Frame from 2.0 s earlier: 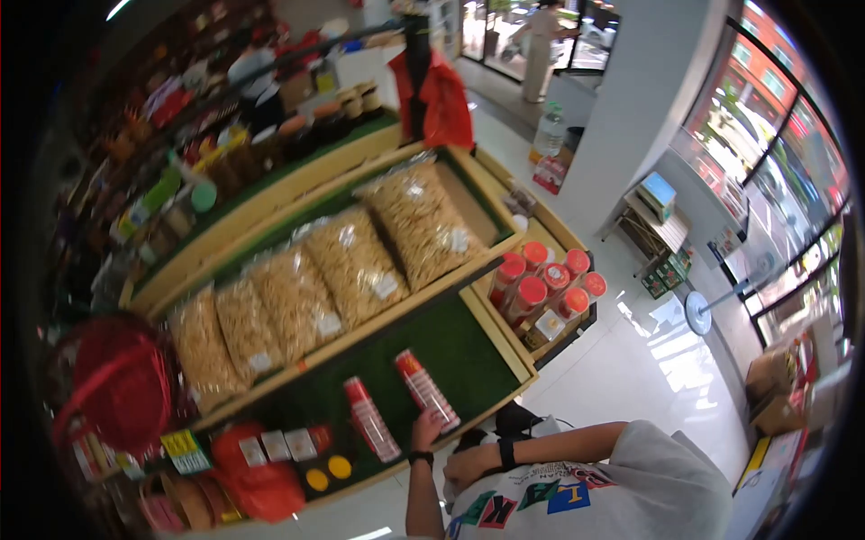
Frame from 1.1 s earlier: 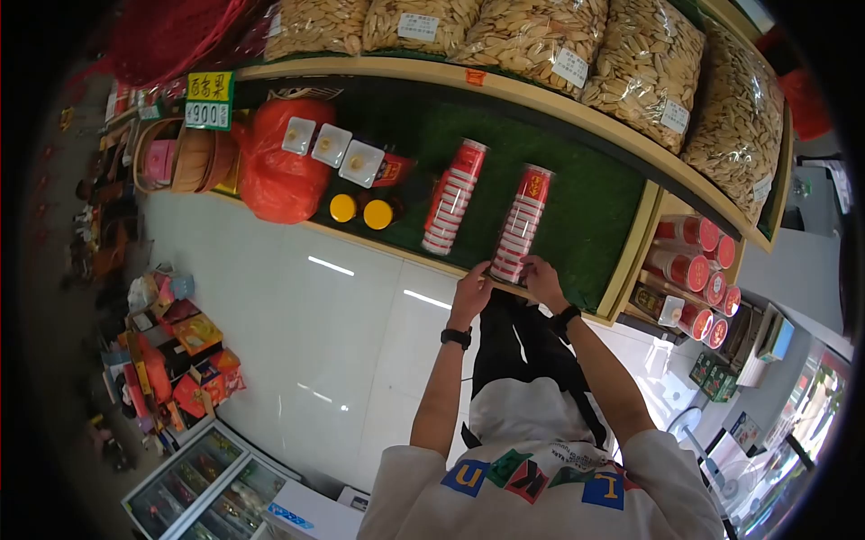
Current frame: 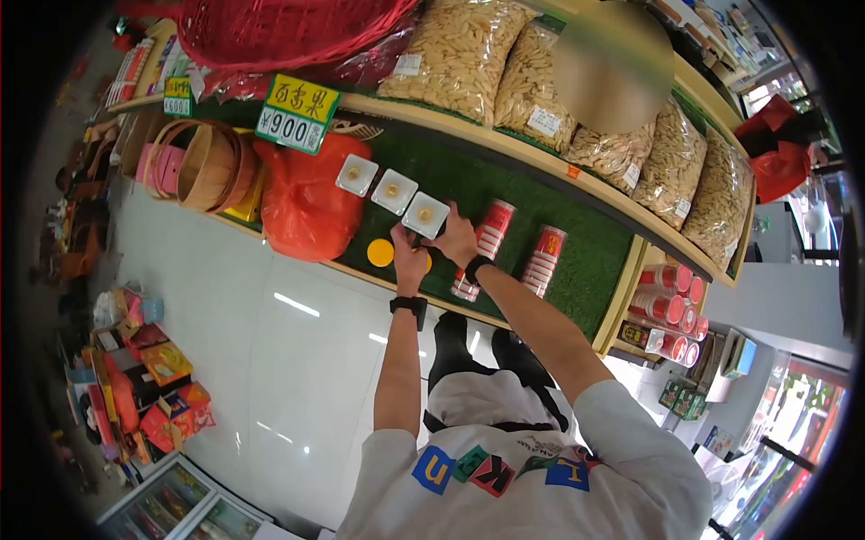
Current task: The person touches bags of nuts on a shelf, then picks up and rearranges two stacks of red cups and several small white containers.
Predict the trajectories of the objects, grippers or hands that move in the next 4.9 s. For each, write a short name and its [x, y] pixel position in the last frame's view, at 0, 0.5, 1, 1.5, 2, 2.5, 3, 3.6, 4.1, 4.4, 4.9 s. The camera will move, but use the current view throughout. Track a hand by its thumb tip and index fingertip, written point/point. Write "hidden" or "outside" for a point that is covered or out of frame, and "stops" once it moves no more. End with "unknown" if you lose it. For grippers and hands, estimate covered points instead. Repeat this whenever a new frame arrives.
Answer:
white-lidded container with red label: [427, 217] [450, 219] [559, 304] [628, 321] [627, 278] stops
left hand: [426, 244]/[406, 218] [438, 249]/[423, 226] [542, 312]/[547, 298] [617, 331]/[614, 319] [623, 289]/[622, 279] [620, 286]/[619, 270] [614, 296]/[617, 273] [476, 285]/[464, 263] [399, 224]/[372, 209] [392, 208]/[369, 198] [401, 208]/[373, 192]
right hand: [424, 241]/[447, 204] [456, 239]/[470, 198] [576, 328]/[599, 288] [636, 342]/[660, 308] [642, 295]/[657, 265] [633, 293]/[655, 268] [631, 300]/[653, 286] [607, 324]/[604, 309] [415, 224]/[431, 183] [400, 221]/[425, 183] [398, 209]/[414, 191]

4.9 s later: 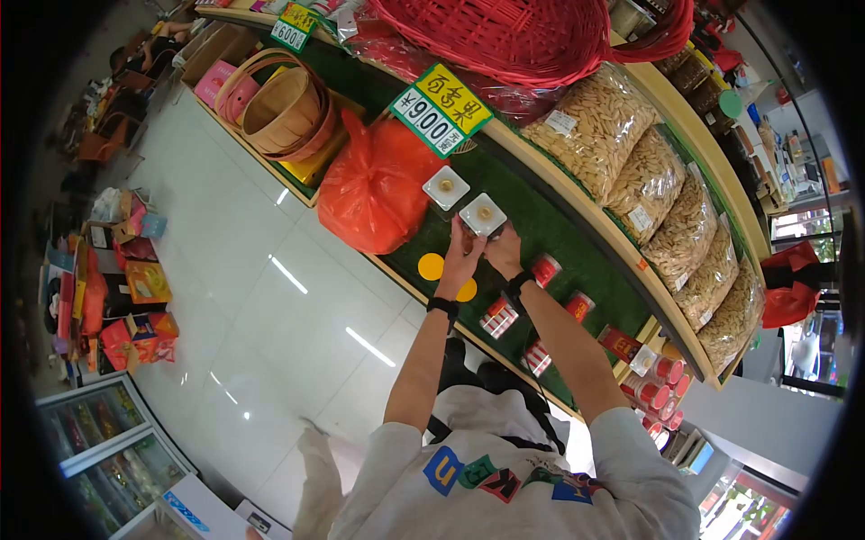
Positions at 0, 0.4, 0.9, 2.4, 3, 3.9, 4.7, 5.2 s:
white-lidded container with dark label: [482, 217] [492, 237] [489, 225] [473, 211] [471, 218] stops
left hand: [484, 237]/[460, 211] [500, 265]/[464, 231] [495, 245]/[463, 218] [474, 232]/[444, 212] [480, 254]/[451, 230] [614, 378]/[617, 367] [624, 376]/[625, 344] [624, 373]/[633, 339]
right hand: [477, 236]/[494, 224] [492, 256]/[507, 234] [487, 243]/[507, 225] [468, 230]/[488, 217] [517, 319]/[515, 301] [620, 396]/[617, 389] [627, 382]/[636, 369] [625, 367]/[648, 344]

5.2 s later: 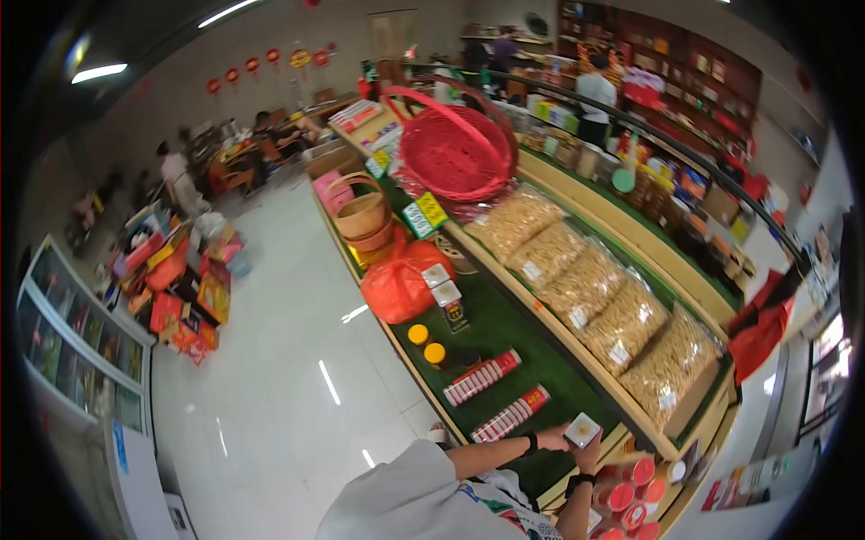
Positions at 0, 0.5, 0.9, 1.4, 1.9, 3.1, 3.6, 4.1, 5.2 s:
white-lidded container with red label: [581, 432] [565, 437] [546, 420] [502, 370] [476, 358] [472, 356] [457, 317] [461, 302] [457, 315]
left hand: [564, 449]/[577, 418] [548, 449]/[558, 436] [528, 432]/[536, 421] [488, 386]/[498, 363] [462, 368]/[471, 355] [456, 367]/[465, 358] [445, 328]/[449, 309] [458, 306]/[462, 315] [456, 322]/[452, 314]
right hand: [565, 443]/[593, 423] [546, 447]/[575, 434] [526, 426]/[552, 406] [492, 389]/[512, 366] [461, 378]/[486, 353] [458, 368]/[484, 354] [451, 331]/[471, 314] [458, 315]/[475, 299] [449, 325]/[471, 315]

